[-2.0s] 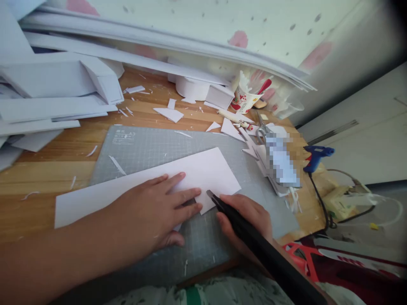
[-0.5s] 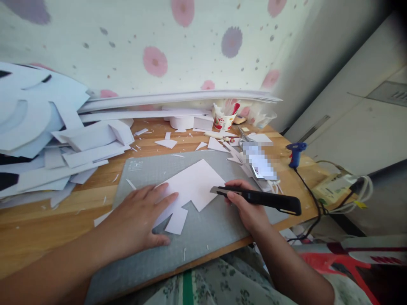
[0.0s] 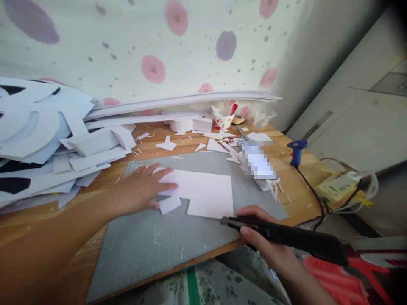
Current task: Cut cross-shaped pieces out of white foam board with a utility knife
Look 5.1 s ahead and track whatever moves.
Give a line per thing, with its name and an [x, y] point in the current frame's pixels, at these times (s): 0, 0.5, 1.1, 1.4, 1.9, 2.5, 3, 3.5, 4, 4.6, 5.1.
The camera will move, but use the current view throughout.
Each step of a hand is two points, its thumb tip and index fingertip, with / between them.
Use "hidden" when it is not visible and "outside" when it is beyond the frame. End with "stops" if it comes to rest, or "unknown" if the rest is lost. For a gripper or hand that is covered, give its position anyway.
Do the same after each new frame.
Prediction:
white notched foam board: [181, 186] [187, 182] [184, 183] [185, 181] [184, 178] [185, 179] [185, 180] [186, 179] stops
black utility knife: [286, 236] [267, 221] [249, 207] [230, 205] [217, 209] [214, 216] [212, 220] [213, 226] [212, 231] [218, 248] [236, 260]
left hand: [156, 201]/[175, 188] [174, 196]/[182, 184] [163, 201]/[169, 194] [170, 215]/[174, 203] [172, 211]/[177, 201] [169, 210]/[176, 201] [177, 214]/[176, 201] stops
right hand: [239, 227]/[237, 217] [224, 217]/[223, 204] [211, 200]/[212, 189] [196, 199]/[196, 189] [191, 200]/[189, 192] [189, 203]/[185, 194] [189, 206]/[184, 196] [191, 209]/[184, 199] [190, 213]/[184, 201] [198, 229]/[192, 215] [211, 239]/[204, 226]

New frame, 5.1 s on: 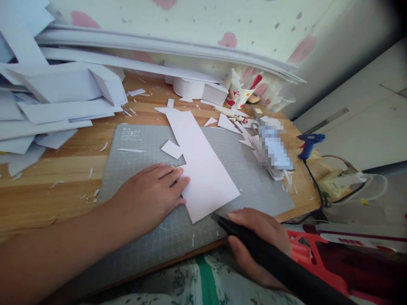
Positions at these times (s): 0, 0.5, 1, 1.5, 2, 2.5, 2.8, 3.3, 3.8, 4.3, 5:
black utility knife: [277, 263] [249, 211] [242, 208] [244, 215] [243, 223] [241, 234] [241, 240] [243, 250] [249, 269] [278, 242] [245, 207]
right hand: [234, 231]/[230, 217] [208, 188]/[207, 176] [206, 188]/[204, 177] [207, 193]/[206, 182] [208, 198]/[208, 186] [209, 205]/[208, 192] [210, 211]/[208, 197] [216, 221]/[211, 208] [224, 238]/[216, 224] [227, 202]/[227, 191] [206, 187]/[202, 175]

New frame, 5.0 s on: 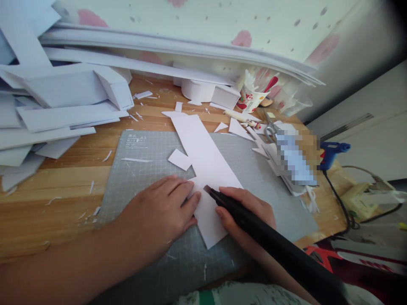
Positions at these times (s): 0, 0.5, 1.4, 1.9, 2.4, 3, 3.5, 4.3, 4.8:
white notched foam board: [207, 169] [208, 170] [208, 170] [210, 171] [210, 171] [211, 173] [223, 171] hidden hidden
black utility knife: [273, 242] [272, 245] [276, 270] [291, 298] outside outside outside hidden hidden
left hand: [194, 214]/[199, 197] [193, 213]/[198, 197] [193, 212]/[194, 200] [192, 211]/[192, 200] [193, 212]/[193, 198] [192, 212]/[195, 194] [203, 203]/[211, 184] unknown
right hand: [221, 208]/[218, 194] [221, 208]/[218, 195] [225, 222]/[220, 210] [231, 240]/[226, 226] [243, 266]/[238, 250] [245, 278]/[245, 270] outside unknown

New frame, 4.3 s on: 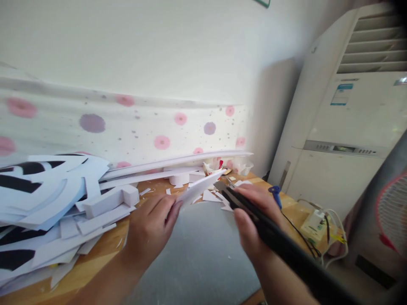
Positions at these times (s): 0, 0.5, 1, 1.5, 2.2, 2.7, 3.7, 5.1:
white notched foam board: [194, 190] [166, 210] [172, 256] [159, 233] [161, 221] [162, 221] [161, 228] [160, 229]
black utility knife: [283, 246] [249, 220] [240, 195] [218, 166] [214, 164] [216, 166] [200, 173] [191, 182]
left hand: [177, 203]/[178, 207] [191, 228]/[206, 215] [173, 203]/[173, 182] [156, 182]/[160, 167] [157, 180]/[158, 169] [156, 180]/[157, 170] [159, 180]/[161, 174] [154, 179]/[156, 172]
right hand: [235, 208]/[238, 194] [209, 207]/[204, 205] [211, 198]/[216, 198] [194, 174]/[197, 175] [189, 169]/[193, 171] [191, 167]/[192, 171] [199, 171]/[191, 168] [189, 179]/[184, 181]

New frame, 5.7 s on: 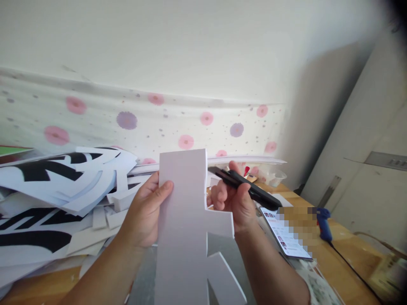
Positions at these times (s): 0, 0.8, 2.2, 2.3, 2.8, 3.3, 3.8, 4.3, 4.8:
white notched foam board: [183, 246] [182, 238] [204, 258] [204, 259] [200, 255] [201, 256] [199, 254] stops
black utility knife: [245, 186] [253, 201] [248, 204] [249, 204] [245, 209] [244, 210] [244, 212] [246, 209] [242, 213]
left hand: [175, 181]/[176, 170] [182, 183]/[179, 171] [203, 198]/[203, 184] [203, 199]/[203, 184] [201, 196]/[200, 184] [202, 197]/[201, 185] [198, 195]/[199, 185] [201, 195]/[201, 186] [198, 195]/[197, 185]
right hand: [246, 183]/[232, 166] [215, 202]/[215, 178] [248, 199]/[232, 202] [247, 200]/[232, 205] [242, 205]/[230, 211] unknown

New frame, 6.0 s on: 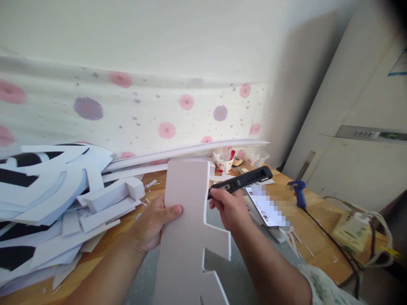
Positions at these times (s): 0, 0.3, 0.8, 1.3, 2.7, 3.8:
white notched foam board: [182, 254] [178, 247] [161, 248] [154, 240] [148, 252] [154, 243]
black utility knife: [240, 181] [238, 172] [225, 199] [215, 186] [196, 224] [194, 219]
left hand: [185, 209]/[193, 197] [187, 204]/[191, 194] [180, 202]/[182, 195] [166, 190]/[169, 176] [169, 193]/[172, 186] [169, 192]/[170, 182]
right hand: [210, 191]/[216, 195] [202, 187]/[208, 187] [227, 204]/[222, 183] [218, 199]/[213, 186] [194, 231]/[199, 234] [203, 223]/[189, 209]

